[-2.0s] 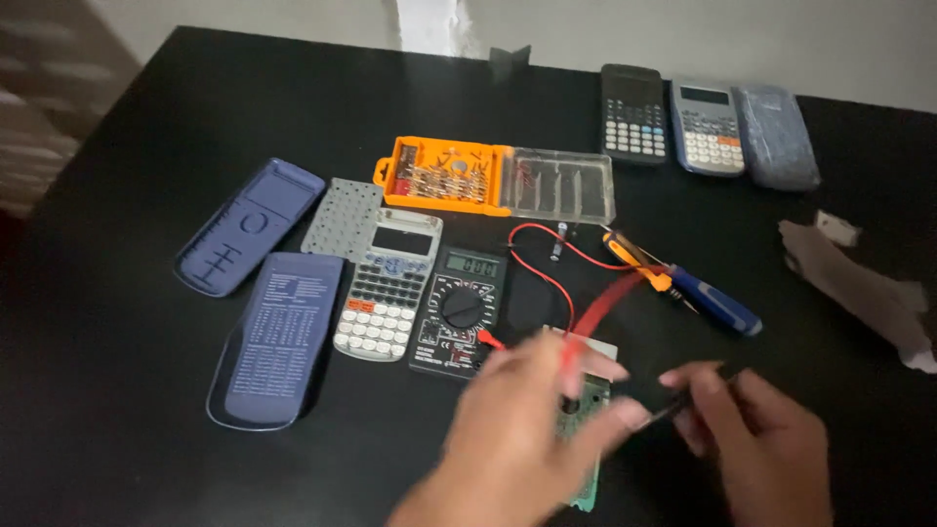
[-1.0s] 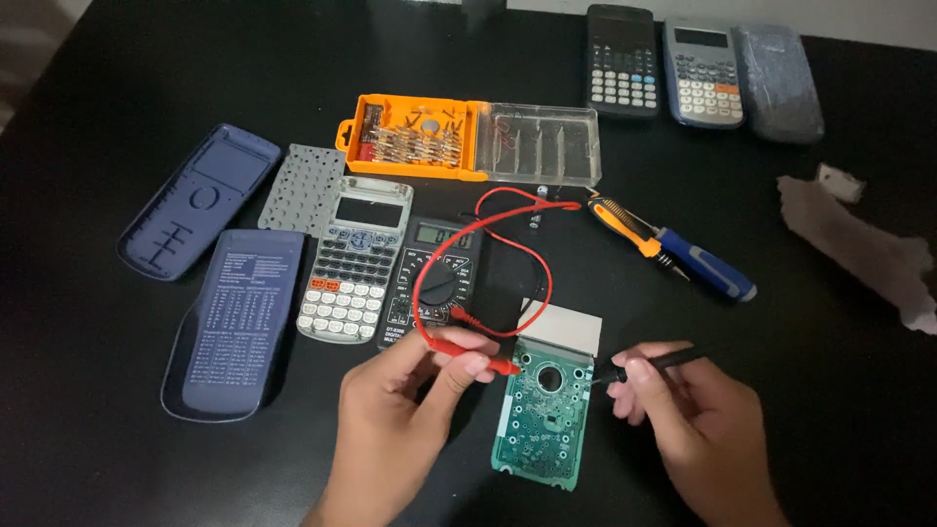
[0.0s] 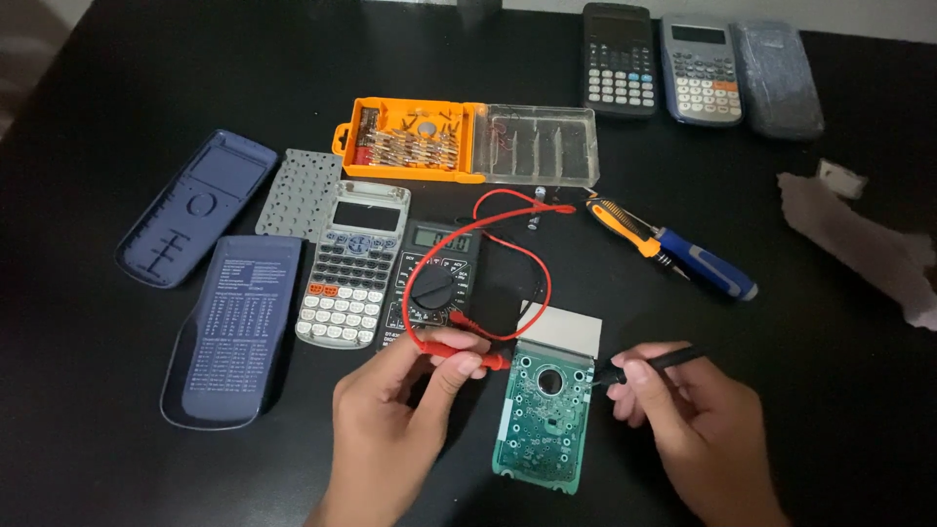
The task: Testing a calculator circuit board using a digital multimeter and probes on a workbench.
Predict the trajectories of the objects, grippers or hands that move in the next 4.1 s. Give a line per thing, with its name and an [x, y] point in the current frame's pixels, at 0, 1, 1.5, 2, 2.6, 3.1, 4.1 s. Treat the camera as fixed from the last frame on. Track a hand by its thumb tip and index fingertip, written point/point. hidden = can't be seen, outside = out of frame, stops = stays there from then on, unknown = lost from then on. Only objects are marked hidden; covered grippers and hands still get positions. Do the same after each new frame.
black multimeter probe: [650, 365] [649, 371] [656, 369] [652, 347] [651, 344] [650, 347] [652, 354]
left hand: [471, 358]/[476, 347] [476, 340]/[481, 348] [476, 341]/[479, 349] stops
right hand: [634, 367]/[621, 364] [632, 392]/[622, 361] [629, 365]/[633, 313] [622, 374]/[697, 269] [603, 368]/[742, 267] [605, 361]/[687, 265] [620, 380]/[699, 265]

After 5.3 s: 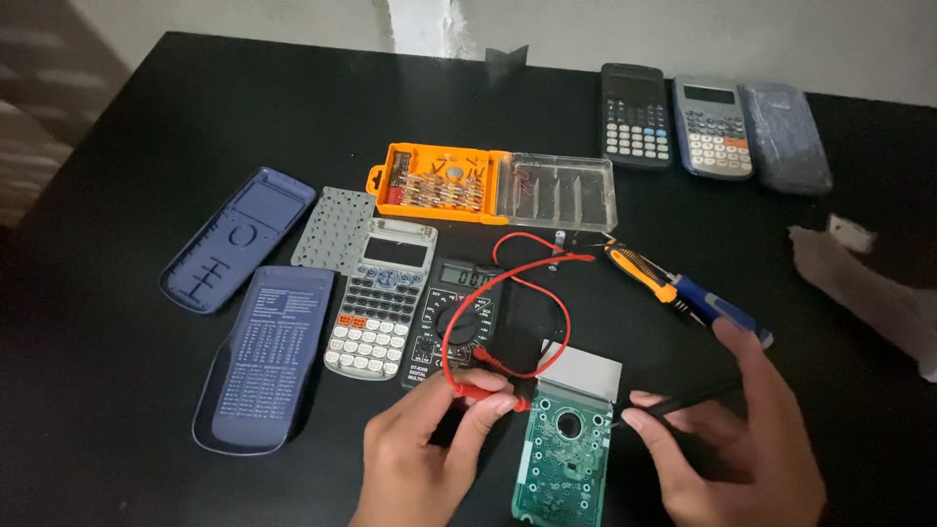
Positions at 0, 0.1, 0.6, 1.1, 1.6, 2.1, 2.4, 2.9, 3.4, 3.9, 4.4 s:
red multimeter probe: [492, 397] [492, 397] [494, 398] [495, 399] [493, 396] [494, 398] [492, 397] [413, 361] [441, 307] [453, 310] [451, 312]
left hand: [501, 397]/[503, 394] [502, 397]/[504, 392] [505, 401]/[503, 392] [504, 400]/[504, 394] [504, 390]/[506, 395] [507, 394]/[505, 395] [506, 396]/[505, 394] [437, 348]/[479, 379] [445, 327]/[438, 326] [428, 324]/[444, 331] [423, 324]/[451, 330]
right hand: [629, 418]/[729, 320] [622, 415]/[721, 320] [628, 413]/[721, 325] [640, 424]/[724, 331] [650, 430]/[694, 359] [653, 424]/[728, 338] [639, 420]/[729, 337] [650, 425]/[756, 329] [676, 404]/[749, 331] [663, 409]/[740, 332] [658, 404]/[735, 333]

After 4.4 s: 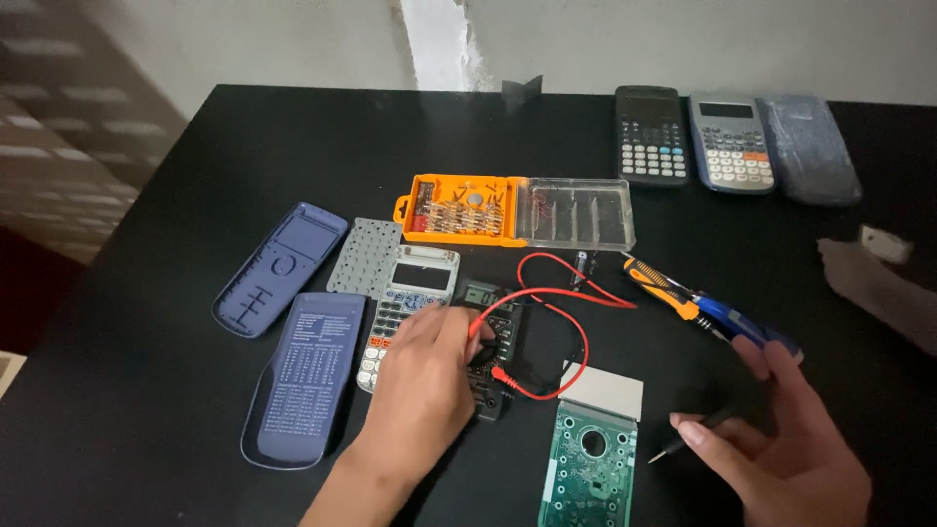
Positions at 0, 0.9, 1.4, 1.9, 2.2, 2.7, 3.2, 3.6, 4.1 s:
red multimeter probe: [473, 334] [439, 417] [493, 409] [500, 412] [502, 414] [503, 414] [509, 417] [514, 420] [519, 423]
left hand: [447, 345]/[473, 350] [446, 395]/[438, 404] [523, 416]/[508, 410] [535, 424]/[509, 408] [537, 425]/[513, 409] [537, 424]/[515, 411] [539, 425]/[518, 411] [543, 420]/[523, 420] [548, 422]/[526, 423]
right hand: [682, 423]/[759, 351] [692, 430]/[777, 357] [686, 432]/[772, 348] [666, 429]/[766, 340] [667, 429]/[760, 334] [666, 429]/[758, 341] [658, 428]/[750, 342] [692, 425]/[749, 346] [692, 427]/[746, 352]

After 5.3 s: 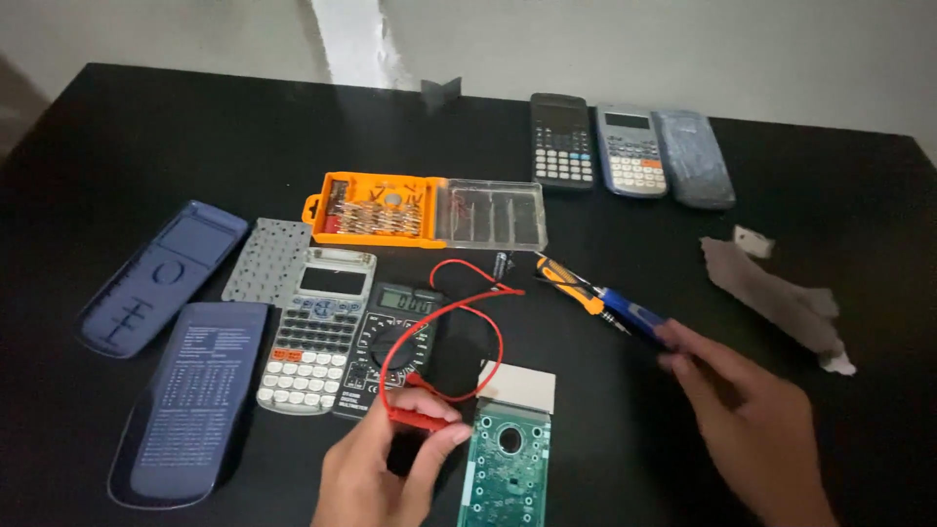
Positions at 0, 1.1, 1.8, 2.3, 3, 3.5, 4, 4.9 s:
black multimeter probe: [695, 366] [683, 307] [693, 288] stops
black test lead wire: hidden [607, 152] [602, 152] [590, 162] [614, 408] [613, 409] [613, 415] [616, 434]
right hand: [683, 364]/[674, 321] [666, 303]/[660, 159] [656, 205]/[648, 208] [657, 204]/[653, 210] [590, 425]/[569, 425] [590, 422]/[571, 436] [584, 427]/[569, 440] [576, 434]/[563, 436]

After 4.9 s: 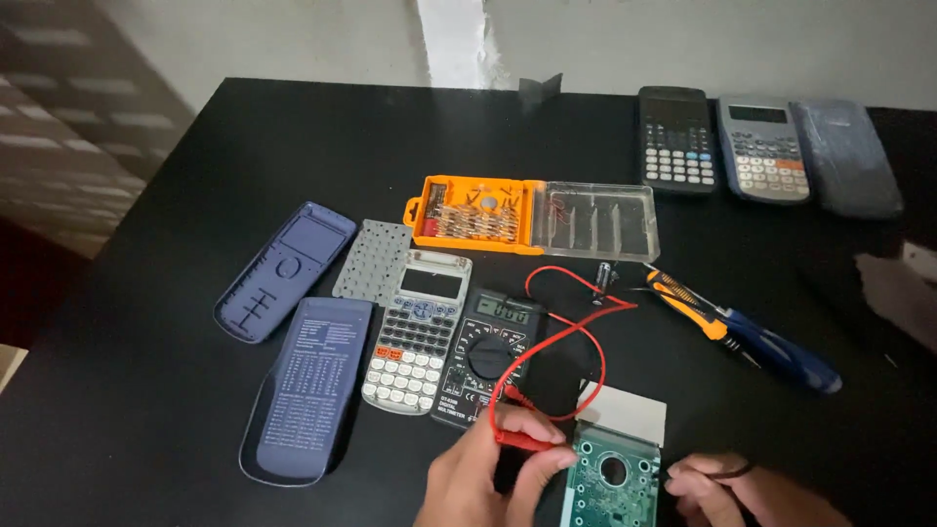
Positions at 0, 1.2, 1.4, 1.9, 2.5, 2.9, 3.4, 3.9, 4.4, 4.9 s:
red multimeter probe: [531, 444] [532, 447] [533, 448] [538, 449] [535, 436] [571, 395] [642, 390] [625, 379] [618, 381] [607, 380]
black multimeter probe: [842, 318] [842, 318] [842, 318] [842, 318] [842, 318] [851, 297] [749, 431] [710, 390] [719, 402] [706, 400]
black test lead wire: [728, 474] [724, 483] [728, 484] [733, 483] [933, 356] [852, 302] [833, 398] [788, 389] [880, 337] [820, 351]
left hand: [565, 448]/[548, 447] [560, 449]/[546, 449] [563, 450]/[547, 449] [567, 451]/[554, 448] [573, 440]/[566, 433] [613, 399]/[591, 404] [743, 411]/[667, 392] [712, 388]/[654, 381] [704, 412]/[685, 397] [692, 410]/[659, 390]
right hand: [678, 468]/[661, 466] [677, 493]/[663, 483] [675, 489]/[667, 496] [683, 493]/[671, 487] [907, 365]/[922, 330] [861, 314]/[865, 294] [732, 429]/[751, 423] [824, 361]/[770, 355] [903, 306]/[822, 335] [836, 322]/[776, 353]

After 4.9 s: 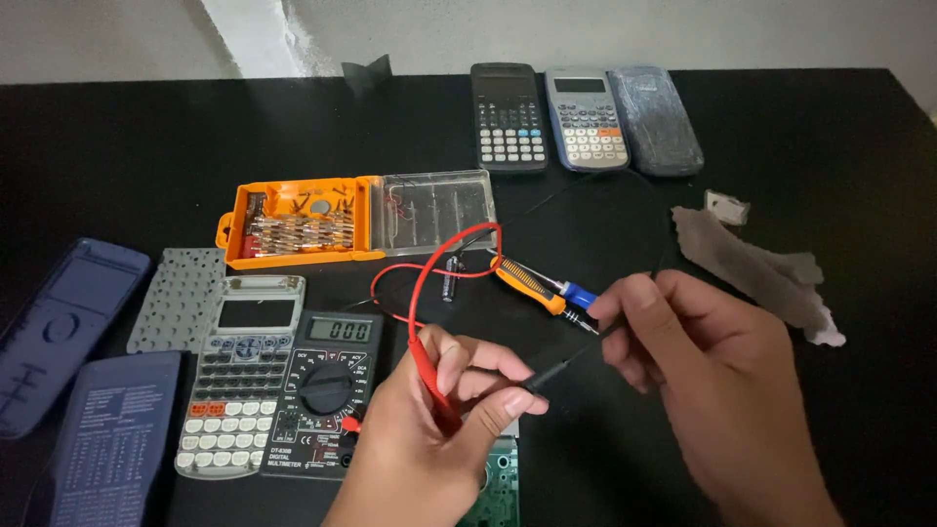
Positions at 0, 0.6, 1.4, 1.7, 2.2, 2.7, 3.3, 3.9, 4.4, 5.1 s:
red multimeter probe: [435, 386] [435, 388] [432, 390] [455, 400] [460, 399] [460, 395] [467, 397] [486, 383] [345, 349] [315, 358]
black multimeter probe: [530, 385] [530, 387] [467, 378] [501, 383] [500, 384] [497, 383] [506, 388] [525, 378] [540, 401] [399, 355]
black test lead wire: [622, 315] [619, 318] [600, 328] [598, 334] [569, 355] [566, 354] [562, 351] [582, 320] [589, 298] [385, 232]
left hand: [521, 398]/[486, 386] [521, 396]/[473, 394] [524, 390]/[465, 396] [514, 380]/[477, 409] [518, 383]/[507, 381] [514, 380]/[507, 386] [511, 393]/[519, 386] [521, 399]/[488, 395] [390, 395]/[368, 376] [288, 428]/[303, 388]
right hand: [630, 285]/[589, 323] [622, 289]/[583, 320] [624, 289]/[584, 314] [624, 290]/[580, 318] [587, 302]/[552, 344] [590, 303]/[557, 333] [579, 299]/[539, 288] [553, 339]/[528, 343] [581, 308]/[554, 337] [380, 356]/[391, 379]

